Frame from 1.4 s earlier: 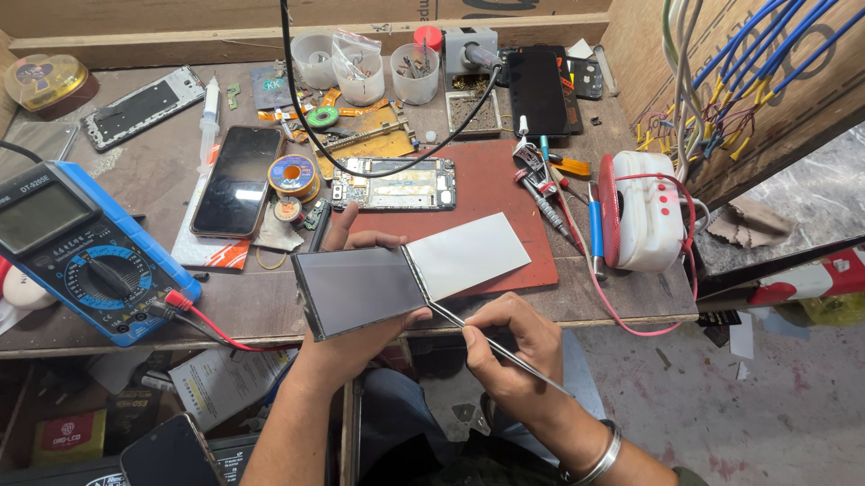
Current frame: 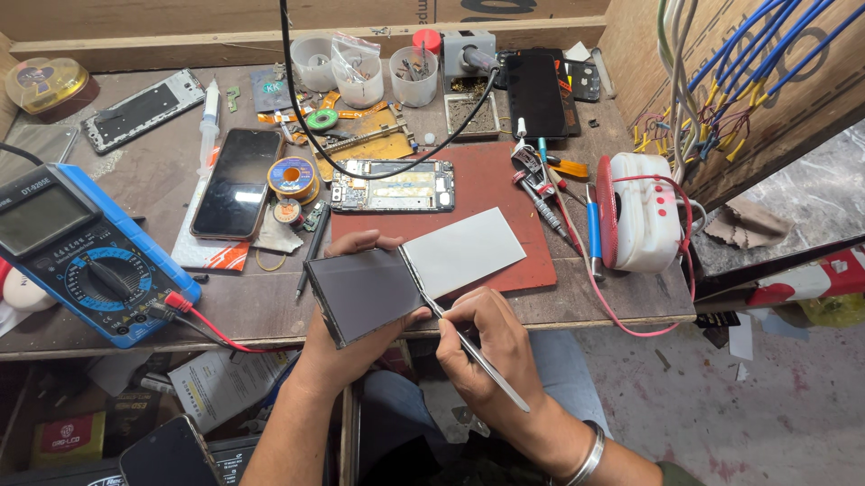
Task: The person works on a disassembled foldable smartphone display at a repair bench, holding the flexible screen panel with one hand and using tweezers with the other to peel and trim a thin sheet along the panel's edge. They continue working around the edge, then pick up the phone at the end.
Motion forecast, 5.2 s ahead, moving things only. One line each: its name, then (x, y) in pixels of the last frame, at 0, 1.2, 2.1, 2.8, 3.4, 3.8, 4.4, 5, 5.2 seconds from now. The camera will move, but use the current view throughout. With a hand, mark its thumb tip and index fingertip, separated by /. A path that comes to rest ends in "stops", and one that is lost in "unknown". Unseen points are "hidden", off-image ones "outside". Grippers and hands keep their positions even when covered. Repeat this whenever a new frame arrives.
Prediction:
metal tweezers: (476, 354) (487, 328) (487, 338) (479, 340) (476, 318) (487, 335) (476, 331) (466, 324) (463, 321)
left hand: (430, 312)/(385, 238) (427, 310)/(388, 243) (427, 310)/(379, 235) (427, 308)/(386, 241) (431, 315)/(393, 246) (427, 312)/(382, 235) (428, 312)/(392, 245) (426, 311)/(407, 264) (426, 310)/(405, 260)
right hand: (443, 327)/(458, 319) (453, 298)/(458, 297) (451, 313)/(447, 296) (441, 310)/(440, 292) (445, 297)/(443, 280) (452, 311)/(452, 300) (441, 305)/(441, 291) (432, 298)/(432, 284) (428, 295)/(430, 281)

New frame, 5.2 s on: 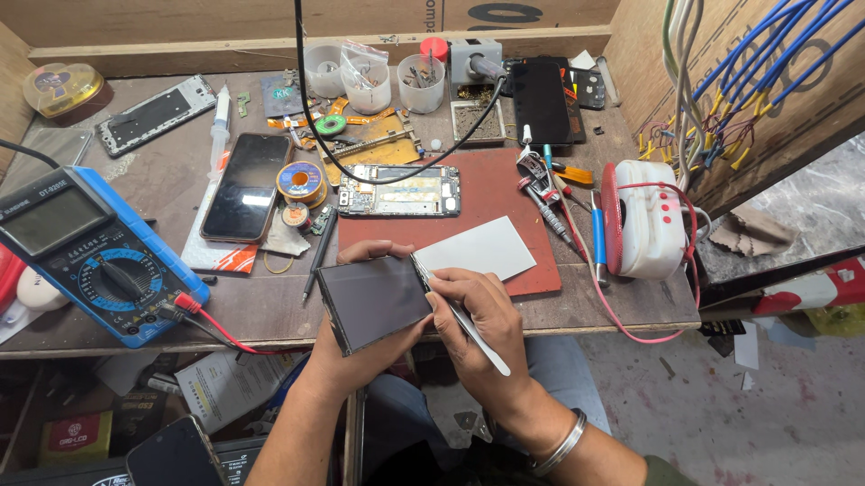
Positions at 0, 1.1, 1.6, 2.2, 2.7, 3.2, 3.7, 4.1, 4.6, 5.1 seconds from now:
metal tweezers: (468, 325) (475, 315) (488, 315) (478, 307) (483, 306) (482, 303) (477, 302) (476, 305) (488, 302) (482, 308)
left hand: (431, 314)/(411, 263) (433, 314)/(413, 263) (433, 318)/(405, 256) (432, 314)/(410, 260) (433, 315)/(399, 246) (435, 318)/(391, 239) (434, 317)/(392, 241) (433, 319)/(416, 265) (435, 319)/(388, 239) (435, 317)/(387, 235)
right hand: (433, 299)/(436, 285) (443, 294)/(446, 279) (453, 295)/(454, 276) (440, 291)/(445, 270) (439, 282)/(446, 273) (441, 280)/(445, 272) (435, 285)/(436, 267) (432, 284)/(433, 265) (446, 280)/(452, 264) (442, 284)/(445, 272)

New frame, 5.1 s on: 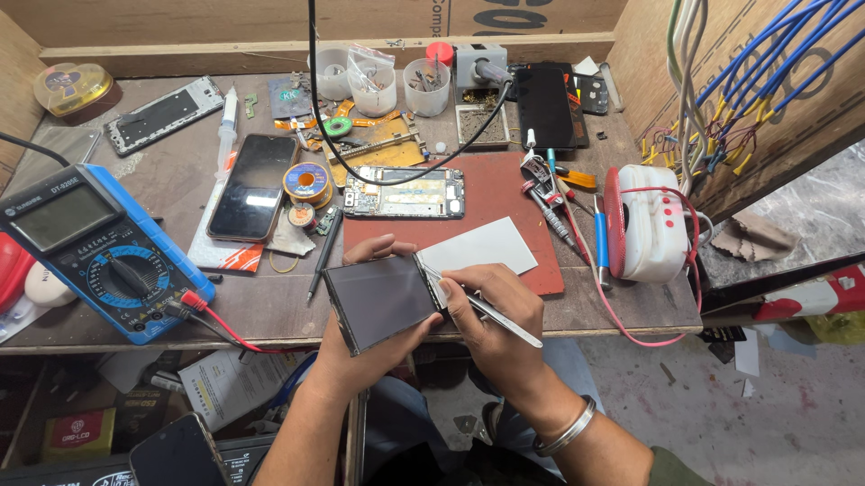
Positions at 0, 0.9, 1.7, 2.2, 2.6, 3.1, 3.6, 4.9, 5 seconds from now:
metal tweezers: (485, 309) (502, 324) (496, 324) (498, 334) (500, 342) (502, 351) (503, 356) stops
right hand: (446, 285)/(448, 273) (461, 299)/(465, 292) (457, 297)/(460, 291) (460, 303)/(466, 297) (462, 312)/(468, 303) (464, 320)/(469, 313) (464, 325)/(470, 316) (469, 329)/(474, 320) (468, 329)/(474, 323)

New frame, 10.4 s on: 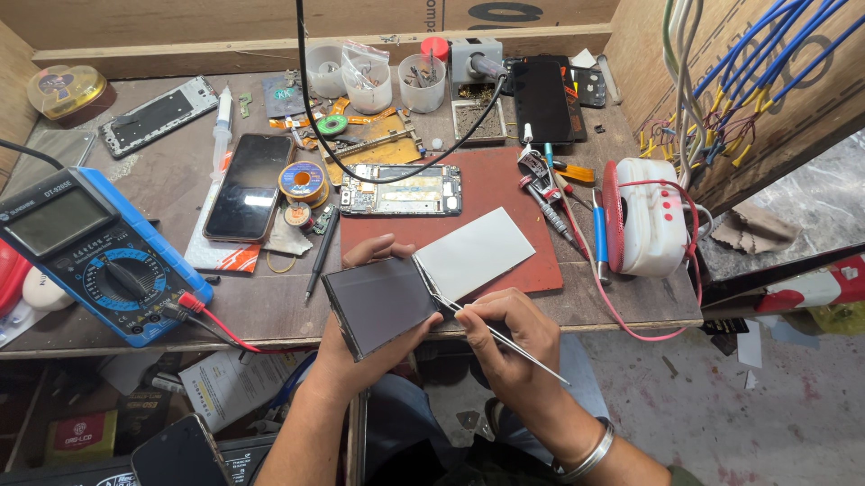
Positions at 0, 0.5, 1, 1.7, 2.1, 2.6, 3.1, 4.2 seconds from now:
metal tweezers: (503, 339) (504, 342) (501, 340) (504, 338) (499, 338) (504, 335) (510, 330) (528, 291)
left hand: (440, 322)/(392, 236) (439, 321)/(394, 239) (437, 318)/(396, 238) (439, 320)/(397, 239) (438, 319)/(396, 238) (438, 320)/(394, 237) (441, 320)/(394, 235) (419, 305)/(337, 195)
right hand: (462, 315)/(473, 315) (462, 317)/(473, 316) (456, 315)/(466, 314) (460, 314)/(471, 312) (455, 313)/(464, 309) (459, 308)/(466, 306) (466, 304)/(472, 302) (484, 282)/(498, 268)

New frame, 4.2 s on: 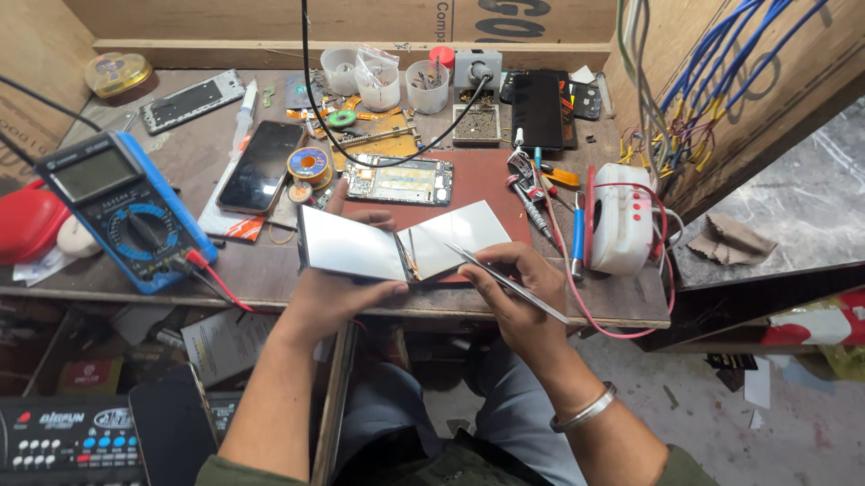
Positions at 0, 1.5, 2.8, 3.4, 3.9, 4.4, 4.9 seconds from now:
metal tweezers: (508, 283) (517, 283) (512, 294) (512, 296) (514, 298) (510, 273) (473, 281)
left hand: (406, 289)/(339, 180) (384, 285)/(370, 258) (399, 277)/(393, 276) (383, 260)/(376, 272) (383, 258)/(373, 272) (393, 268)/(382, 272) (410, 269)/(396, 271)
right hand: (467, 271)/(482, 260) (475, 271)/(487, 264) (466, 286)/(479, 277) (467, 288)/(480, 277) (469, 292)/(480, 280) (477, 257)/(461, 246) (428, 283)/(444, 265)

